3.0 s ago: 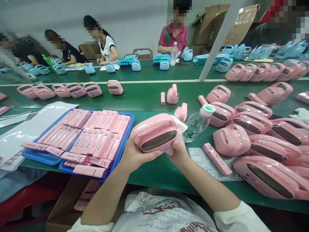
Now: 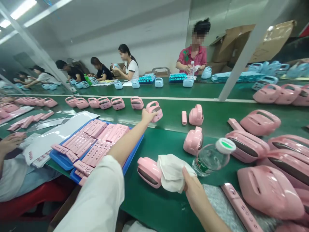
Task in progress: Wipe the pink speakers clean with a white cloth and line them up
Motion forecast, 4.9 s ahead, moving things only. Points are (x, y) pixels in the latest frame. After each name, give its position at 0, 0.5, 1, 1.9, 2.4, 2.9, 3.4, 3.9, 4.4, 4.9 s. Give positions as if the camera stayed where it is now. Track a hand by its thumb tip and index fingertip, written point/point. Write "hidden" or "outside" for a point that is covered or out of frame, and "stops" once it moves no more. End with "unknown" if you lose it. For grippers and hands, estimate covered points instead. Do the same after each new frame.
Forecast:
white cloth: (173, 172) (176, 173) (178, 174) (182, 148) (175, 145) (225, 157) (188, 168) (197, 181) (193, 171) (199, 143)
pink rectangular microphone: hidden hidden hidden (137, 125) (163, 131) (162, 135) (167, 142) (160, 133) (137, 119) (159, 129)
left hand: (159, 111)/(153, 105) (157, 109)/(153, 108) (126, 136)/(123, 132) (138, 131)/(137, 125) (143, 117)/(170, 139) (160, 126)/(171, 136) (163, 135)/(180, 146) (160, 126)/(171, 132) (132, 112)/(144, 116) (154, 119)/(168, 124)

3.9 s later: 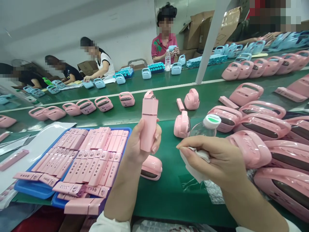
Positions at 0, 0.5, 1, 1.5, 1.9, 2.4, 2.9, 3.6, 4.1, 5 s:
white cloth: (196, 164) (188, 155) (189, 125) (169, 120) (194, 139) (190, 141) (147, 185) (169, 156) (168, 149) (179, 139)
pink speaker with handle: (127, 99) (127, 99) (127, 99) (127, 99) (127, 99) (127, 99) (127, 99) (127, 99) (139, 91) (142, 126)
pink rectangular microphone: (149, 124) (114, 118) (140, 124) (163, 140) (158, 132) (156, 132) (151, 114) (149, 108) (152, 104) (152, 104)
left hand: (146, 117)/(159, 121) (111, 110)/(127, 111) (139, 111)/(155, 113) (147, 117)/(172, 123) (156, 118)/(164, 131) (150, 116)/(168, 121) unknown
right hand: (182, 146)/(176, 153) (179, 152)/(182, 159) (190, 128)/(180, 123) (166, 143)/(155, 134) (188, 133)/(196, 135) (190, 126)/(188, 134) (145, 190)/(131, 187) (166, 146)/(165, 149) (168, 145)/(164, 149) (185, 132)/(177, 132)

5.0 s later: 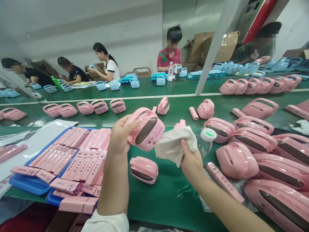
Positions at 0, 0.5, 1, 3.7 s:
white cloth: (176, 144) (181, 130) (160, 133) (186, 135)
pink speaker with handle: (146, 129) (136, 138) (138, 135) (150, 142)
left hand: (141, 120)/(140, 119) (156, 135)/(157, 128) (145, 125)/(146, 129) (150, 119)/(159, 121)
right hand: (182, 139)/(174, 138) (183, 127)/(178, 123) (156, 149)/(148, 137) (180, 130)/(164, 121)

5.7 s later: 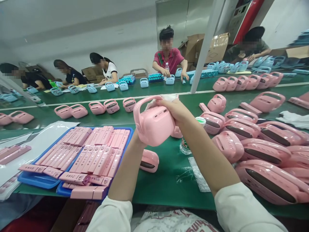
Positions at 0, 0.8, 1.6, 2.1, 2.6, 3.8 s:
white cloth: (167, 99) (150, 129) (152, 137) (148, 145) (161, 135) (178, 128)
pink speaker with handle: (154, 122) (140, 112) (148, 104) (153, 106) stops
left hand: (149, 106)/(157, 107) (133, 103)/(136, 104) (150, 107)/(147, 102) (156, 137)/(152, 135) (138, 126)/(135, 129) (113, 140)/(110, 139)
right hand: (153, 102)/(156, 103) (150, 130)/(146, 127) (154, 138)/(151, 141) (152, 146)/(144, 141) (167, 133)/(158, 125) (186, 125)/(176, 114)

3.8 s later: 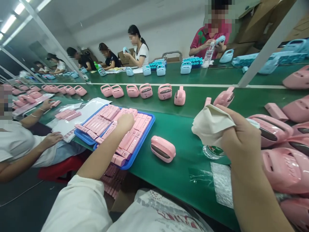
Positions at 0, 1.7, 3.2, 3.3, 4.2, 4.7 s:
white cloth: (211, 125) (197, 119) (202, 135) (201, 135) (207, 153) (210, 134)
pink rectangular microphone: hidden (172, 125) (173, 128) (175, 128) (175, 132) (176, 134)
left hand: (136, 121)/(134, 120) (154, 113)/(177, 124) (175, 121)/(178, 123) (180, 128)/(179, 126) (173, 121)/(185, 128) (179, 124)/(187, 126)
right hand: (224, 124)/(213, 107) (202, 116)/(190, 112) (211, 132)/(194, 130) (210, 129)/(196, 131) (206, 154)/(192, 149) (217, 132)/(219, 152)

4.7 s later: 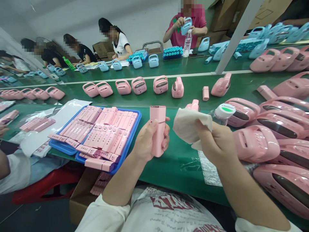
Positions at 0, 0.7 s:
left hand: (159, 120)/(169, 121) (162, 127)/(170, 120)

